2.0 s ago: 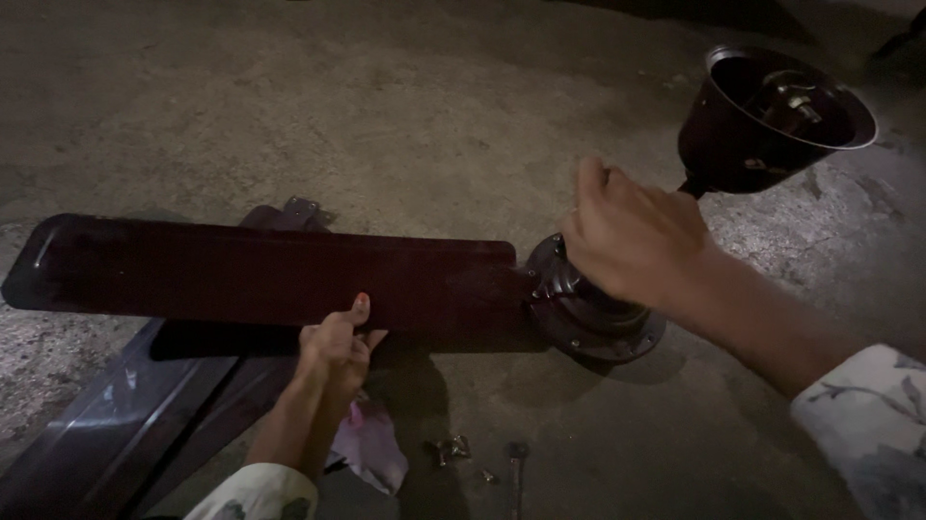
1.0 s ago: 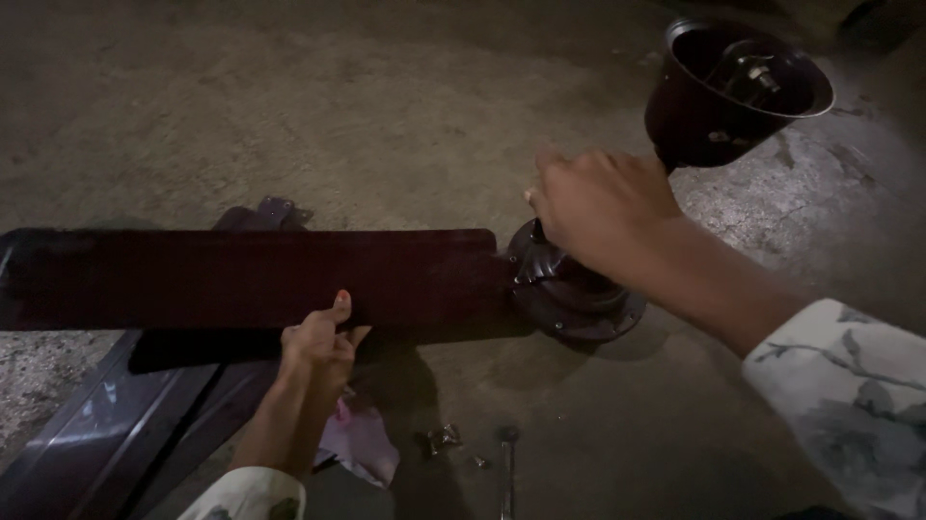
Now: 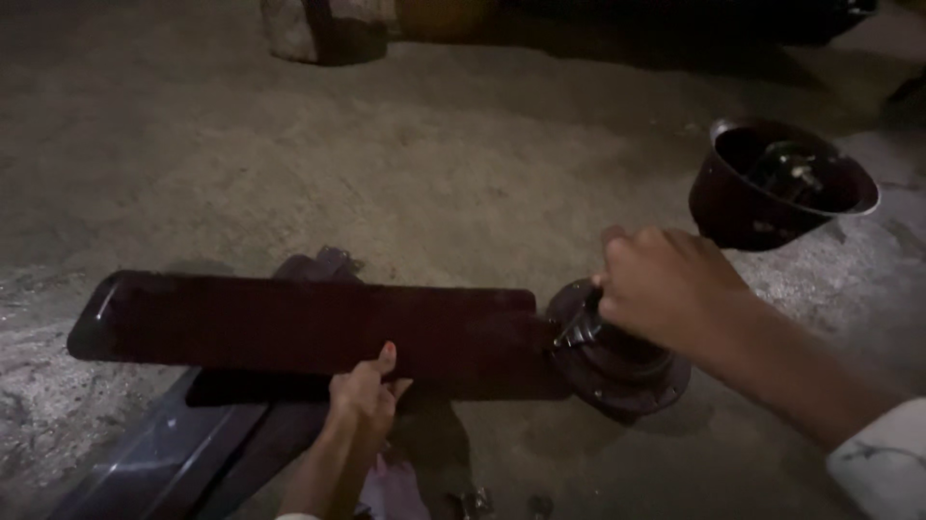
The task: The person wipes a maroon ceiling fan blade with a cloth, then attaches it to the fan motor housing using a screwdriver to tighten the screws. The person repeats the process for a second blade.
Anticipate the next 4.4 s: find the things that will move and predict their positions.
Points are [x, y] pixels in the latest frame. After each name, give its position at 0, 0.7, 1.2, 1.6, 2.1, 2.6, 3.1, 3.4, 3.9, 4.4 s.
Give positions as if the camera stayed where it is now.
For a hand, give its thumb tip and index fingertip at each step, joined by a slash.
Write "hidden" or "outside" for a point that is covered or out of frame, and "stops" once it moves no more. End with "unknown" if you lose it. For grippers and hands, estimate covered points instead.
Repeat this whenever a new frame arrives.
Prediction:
left hand: [388, 349]/[380, 358] [390, 349]/[392, 370] [388, 352]/[385, 369] [389, 352]/[383, 368] [388, 348]/[388, 373] [385, 350]/[388, 374] [387, 351]/[384, 365] [386, 355]/[384, 369] [389, 355]/[379, 362] [386, 361]/[380, 383]
right hand: [603, 283]/[628, 274] [600, 282]/[615, 263] [597, 270]/[626, 288] [603, 278]/[614, 281] [620, 269]/[628, 264] [604, 256]/[629, 287] [604, 272]/[614, 268] [588, 267]/[617, 275] [590, 266]/[609, 265] [596, 269]/[613, 266]

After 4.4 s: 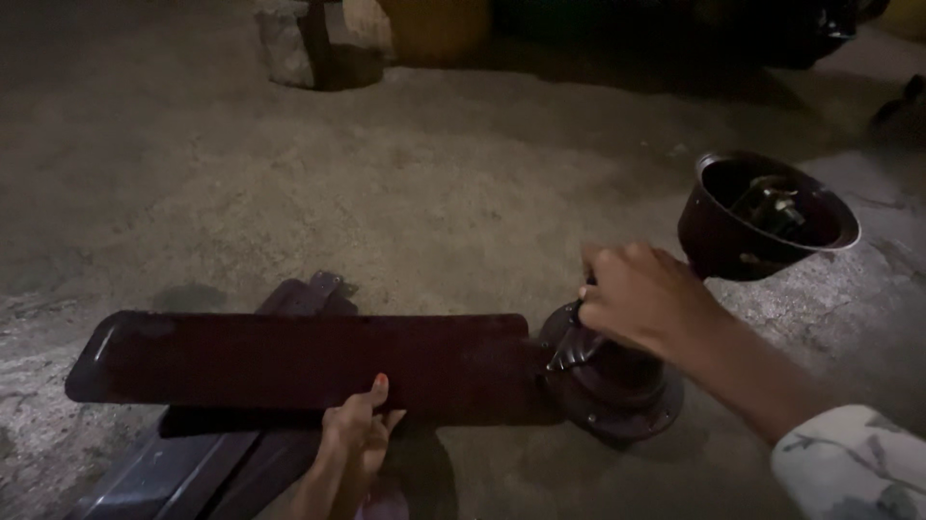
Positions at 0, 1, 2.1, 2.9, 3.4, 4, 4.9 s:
maroon fan blade: [304, 361] [316, 369] [311, 357] [324, 346] [338, 350] [324, 352] [316, 383]
black-handled screwdriver: [577, 313] [598, 325] [629, 456] [592, 468] [595, 479] [549, 464] [549, 464]
fan motor housing with downrod and canopy: [616, 371] [616, 371] [616, 371] [616, 371] [616, 371] [616, 371] [618, 353]
left hand: [380, 381]/[374, 402] [351, 388]/[376, 414] [359, 365]/[364, 394] [370, 383]/[378, 378] [358, 416]/[381, 404] [367, 382]/[354, 393] [366, 395]/[349, 428]
right hand: [587, 293]/[604, 290] [601, 297]/[612, 289] [668, 450]/[658, 448] [617, 490]/[624, 476] [617, 500]/[629, 483] [649, 338]/[708, 302] [634, 303]/[630, 294]

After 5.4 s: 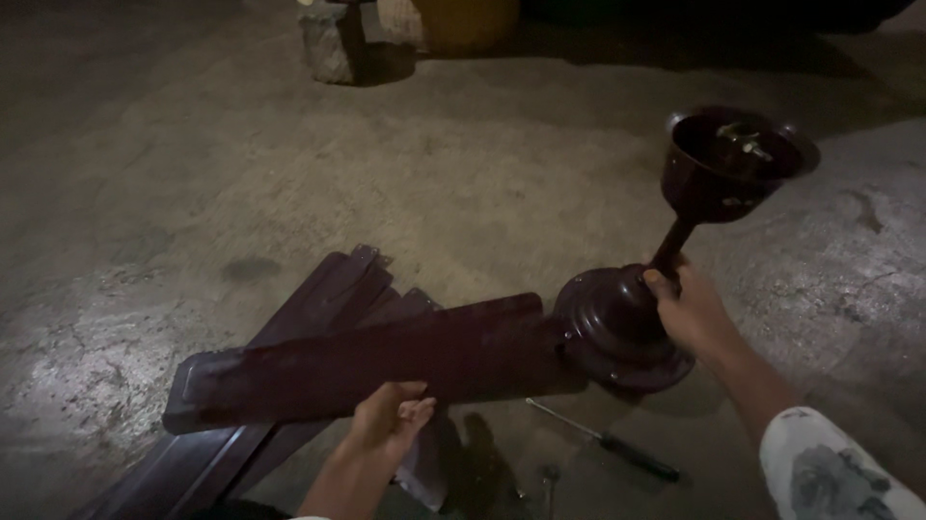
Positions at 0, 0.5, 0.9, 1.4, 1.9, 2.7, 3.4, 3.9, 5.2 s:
left hand: [414, 389]/[418, 391] [414, 376]/[419, 376] [404, 341]/[413, 333] [419, 292]/[416, 275] [406, 315]/[411, 300] [405, 316]/[412, 311] [408, 317]/[415, 311] [409, 318]/[416, 314] [403, 312]/[410, 308]
right hand: [651, 272]/[654, 267] [555, 432]/[560, 414] [562, 491]/[551, 471] [584, 354]/[587, 344] [563, 309]/[560, 302] [560, 318]/[572, 321] [574, 326]/[568, 327] [551, 324]/[566, 320] [586, 318]/[579, 308]

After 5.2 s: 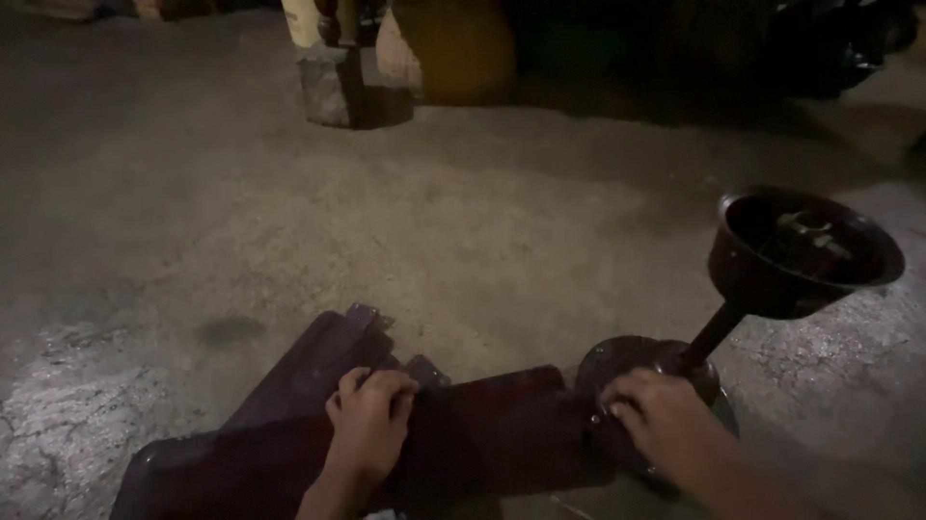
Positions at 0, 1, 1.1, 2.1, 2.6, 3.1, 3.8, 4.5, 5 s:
small silver screw: hidden hidden outside [589, 401] [590, 405] hidden hidden hidden hidden
right hand: [616, 412]/[606, 398] outside outside [594, 405]/[591, 395] [604, 408]/[611, 406] [602, 417]/[607, 408] [595, 408]/[599, 406] [603, 411]/[608, 417] [602, 414]/[604, 413]

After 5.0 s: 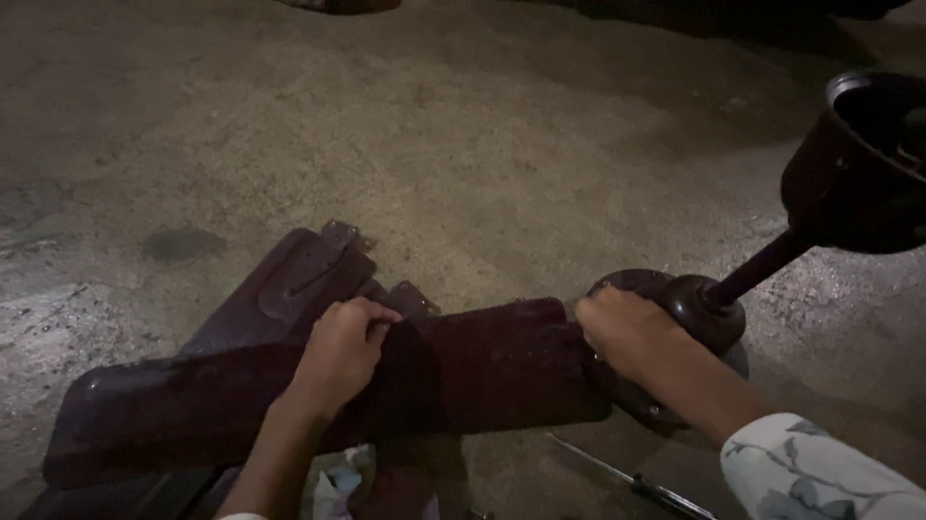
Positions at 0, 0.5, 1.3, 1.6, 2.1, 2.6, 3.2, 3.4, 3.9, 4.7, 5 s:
black-handled screwdriver: [634, 481] [634, 481] [637, 461] [638, 439] [669, 296] [656, 284] [638, 277] [635, 276] [632, 275] [638, 273] [639, 280]
left hand: [384, 323]/[393, 319] [385, 324]/[395, 319] [388, 319]/[395, 307] [389, 314]/[400, 300] [395, 310]/[401, 301] [395, 317]/[402, 312] [392, 322]/[399, 318] [392, 323]/[398, 319] [460, 321]/[467, 317] [588, 342]/[583, 330] [592, 347]/[584, 327]
right hand: [596, 333]/[597, 332] [590, 332]/[581, 307] [647, 486]/[643, 452] [666, 460]/[647, 429] [722, 326]/[683, 290] [688, 307]/[657, 284] [663, 290]/[634, 269] [660, 289]/[635, 270] [652, 285]/[631, 267] [660, 291]/[647, 269] [671, 291]/[670, 283]

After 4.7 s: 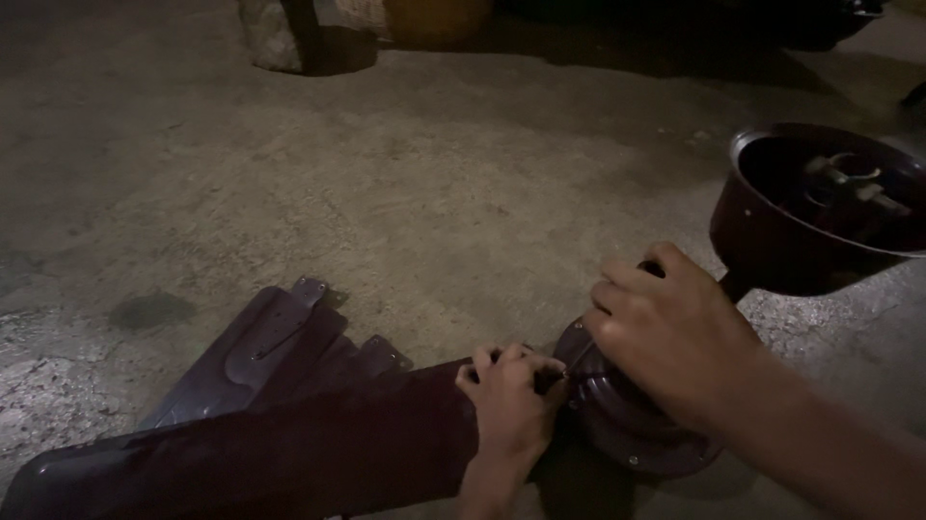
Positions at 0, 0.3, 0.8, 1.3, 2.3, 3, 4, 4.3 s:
black-handled screwdriver: [605, 321] [605, 329] [604, 338] [600, 334] [593, 328] [591, 330] [585, 328] [584, 328]
small silver screw: [563, 374] [567, 375] [568, 377] [580, 382] [567, 376] [566, 374] [555, 374] [552, 370]
left hand: [566, 386]/[561, 374] [569, 391]/[562, 371] [458, 390]/[461, 357] [360, 388]/[363, 361] [361, 389]/[366, 375] [514, 395]/[520, 376] [556, 385]/[553, 376] [539, 381]/[545, 366]
right hand: [628, 337]/[615, 315] [637, 339]/[636, 330] [649, 335]/[634, 326] [644, 334]/[628, 325] [617, 319]/[617, 313] [630, 324]/[618, 317] [621, 327]/[593, 321] [626, 332]/[598, 324]

